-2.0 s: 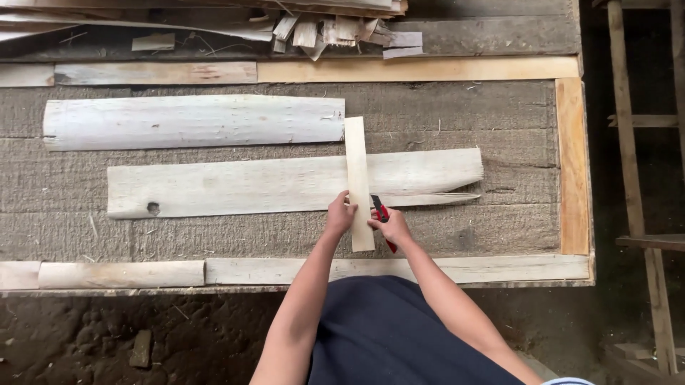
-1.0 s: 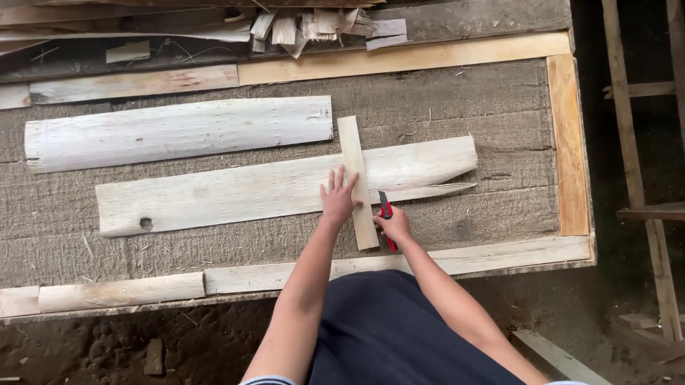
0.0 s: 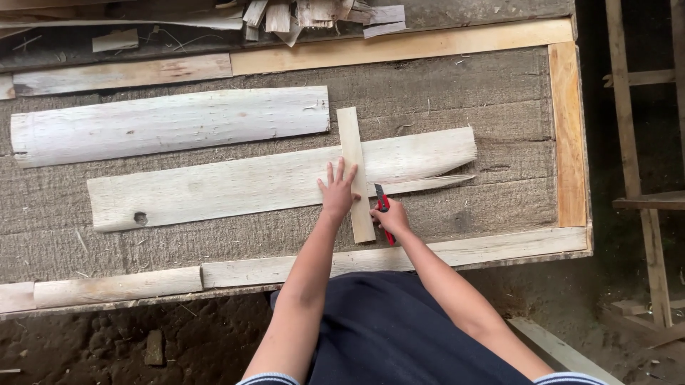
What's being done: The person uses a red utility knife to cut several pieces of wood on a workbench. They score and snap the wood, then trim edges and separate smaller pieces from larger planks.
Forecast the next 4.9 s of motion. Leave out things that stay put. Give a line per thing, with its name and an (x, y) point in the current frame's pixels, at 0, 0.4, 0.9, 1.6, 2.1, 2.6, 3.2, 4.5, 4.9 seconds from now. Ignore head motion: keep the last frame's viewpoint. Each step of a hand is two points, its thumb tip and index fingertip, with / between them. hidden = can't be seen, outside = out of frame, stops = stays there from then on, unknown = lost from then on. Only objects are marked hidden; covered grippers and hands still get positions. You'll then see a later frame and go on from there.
red utility knife: (383, 206) (382, 207) (384, 205) (371, 158) (365, 155) (363, 154) (368, 198) (365, 151) (362, 153)
right hand: (371, 212)/(374, 210) (371, 212)/(374, 210) (372, 212)/(376, 209) (366, 169)/(370, 169) (360, 166)/(365, 167) (356, 165)/(363, 165) (364, 211)/(372, 208) (358, 160)/(367, 164) (353, 164)/(362, 163)

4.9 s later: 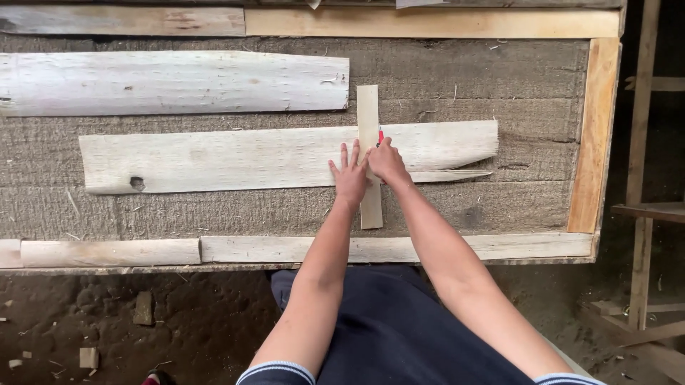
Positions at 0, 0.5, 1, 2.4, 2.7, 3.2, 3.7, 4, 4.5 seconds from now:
red utility knife: (381, 138) (384, 179) (386, 210) (385, 140) (384, 141) (385, 194) (395, 203) (390, 197) (490, 100)
narrow wooden straightedge: (369, 156) (370, 159) (367, 159) (370, 157) (370, 159) (369, 160) (372, 162) (372, 159) (433, 84)
left hand: (371, 185)/(371, 150) (370, 185)/(371, 150) (369, 184)/(370, 149) (371, 183)/(371, 150) (370, 184)/(370, 151) (370, 185)/(370, 151) (369, 184)/(362, 153) (362, 173)/(358, 149) (363, 156)/(360, 128)
right hand: (371, 149)/(380, 149) (374, 187)/(383, 187) (377, 217)/(381, 220) (378, 149)/(383, 153) (376, 150)/(383, 154) (378, 202)/(385, 199) (369, 218)/(392, 207) (368, 209)/(382, 209) (481, 117)/(482, 115)

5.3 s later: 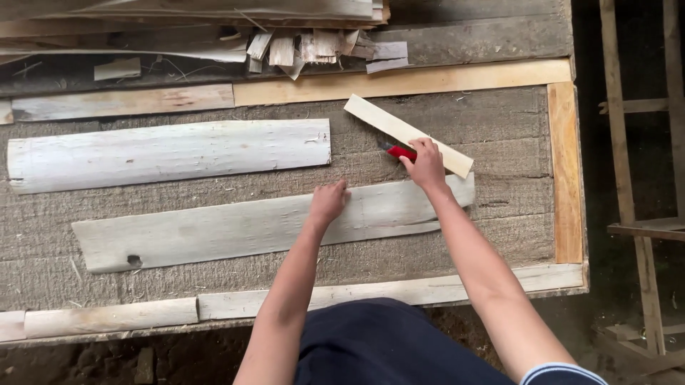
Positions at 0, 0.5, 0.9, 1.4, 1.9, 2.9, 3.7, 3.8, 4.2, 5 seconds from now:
long veneer sheet with knot: (275, 225) (282, 241) (272, 250) (276, 245) (273, 242) (266, 243) (249, 253) (252, 263) (263, 264) (286, 249)
left hand: (350, 194)/(345, 192) (352, 198)/(345, 209) (344, 200)/(337, 216) (342, 189)/(334, 206) (331, 185)/(330, 203) (336, 186)/(335, 205) (349, 226)/(357, 225) (356, 238)/(364, 237) (360, 258)/(364, 232) (336, 262)/(333, 209)
right hand: (401, 157)/(408, 144) (409, 187)/(414, 206) (405, 188)/(414, 205) (375, 249)/(386, 258) (397, 253)/(397, 254) (386, 230)/(374, 222) (422, 184)/(410, 181) (416, 193)/(398, 178) (400, 216)/(410, 195) (479, 210)/(498, 213)

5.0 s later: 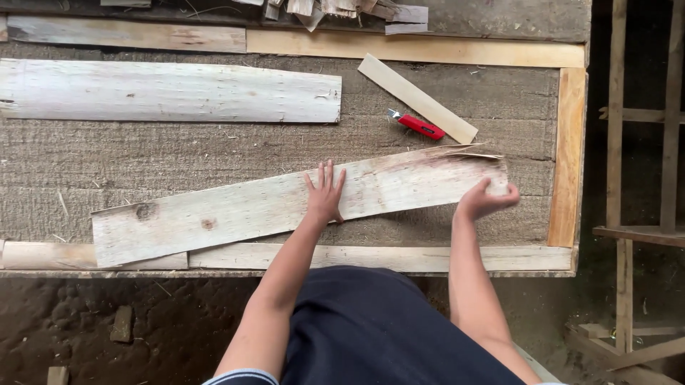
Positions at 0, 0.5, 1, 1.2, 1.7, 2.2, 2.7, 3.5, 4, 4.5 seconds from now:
red utility knife: (418, 126) (418, 126) (408, 118) (413, 93) (376, 167) (372, 171) (373, 181) (383, 214) (372, 162) (369, 158)
long veneer sheet with knot: (294, 202) (287, 196) (286, 192) (284, 193) (284, 195) (282, 194) stops
left hand: (341, 224)/(344, 171) (338, 217)/(341, 166) (336, 213)/(340, 163) (338, 214)/(340, 163) (341, 210)/(352, 173) stops
right hand: (490, 181)/(509, 185) (439, 114)/(439, 104) (411, 128)/(412, 116) (409, 101)/(414, 91) (372, 175)/(377, 181) (365, 181)/(373, 185) (365, 191)/(373, 195) (378, 224)/(386, 229) (369, 172)/(375, 179) (365, 167)/(370, 174)

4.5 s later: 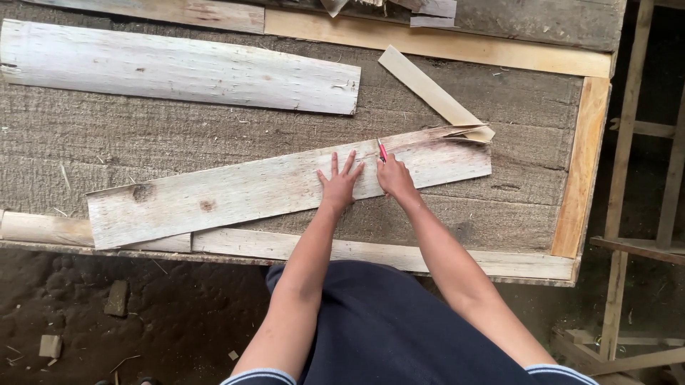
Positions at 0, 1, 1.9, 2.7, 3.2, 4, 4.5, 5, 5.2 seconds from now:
red utility knife: (383, 153) (387, 178) (433, 205) (438, 216) (440, 223) stops
long veneer sheet with knot: (286, 185) (286, 184) (280, 184) (289, 183) (256, 196) (270, 204) (258, 190) stops
short wide veneer offcut: hidden hidden hidden (460, 163) (489, 159) (457, 136) (457, 136) (445, 126) (450, 127)
thin pointed veneer sliver: hidden hidden hidden hidden (484, 109) (431, 154) (415, 133) (504, 13) (504, 13)
left hand: (350, 203)/(361, 166) (351, 204)/(362, 166) (356, 161)/(356, 147) (383, 138)/(361, 136) (391, 143)/(372, 142) (407, 167)/(388, 164) (366, 171)/(367, 145) (340, 207)/(339, 157) (341, 208)/(340, 155)
right hand: (378, 161)/(382, 169) (374, 189)/(382, 193) (425, 200)/(434, 195) (452, 167)/(442, 162) (474, 163)/(459, 163) (434, 151)/(417, 153) (429, 167)/(425, 162) (479, 124)/(494, 116) (479, 151)/(509, 142)

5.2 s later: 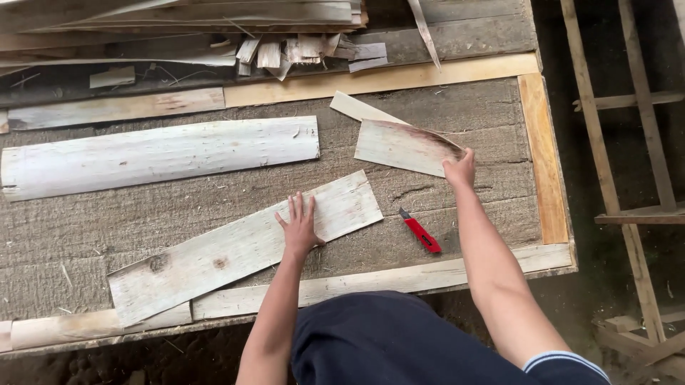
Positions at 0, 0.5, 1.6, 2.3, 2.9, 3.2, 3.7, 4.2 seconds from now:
red utility knife: (422, 234) (422, 234) (422, 234) (422, 234) (422, 234) (415, 231) (425, 210) (443, 204)
long veneer sheet with knot: (246, 246) (239, 240) (230, 241) stops
short wide veneer offcut: (409, 149) (396, 151) (341, 243) (338, 246) (369, 227) (376, 214) (376, 206) (407, 195)
left hand: (325, 246)/(313, 197) (311, 238)/(302, 196) (339, 244)/(336, 232) (341, 245)/(339, 230) (373, 218)/(360, 211) (379, 201)/(363, 199) (382, 195)/(364, 188) (381, 197)/(390, 187)
right hand: (439, 164)/(464, 150) (442, 159)/(452, 158) (366, 211)/(367, 205) (357, 221)/(373, 214) (400, 198)/(405, 196) (409, 242)/(418, 233) (407, 204)/(406, 201) (432, 187)/(427, 190)

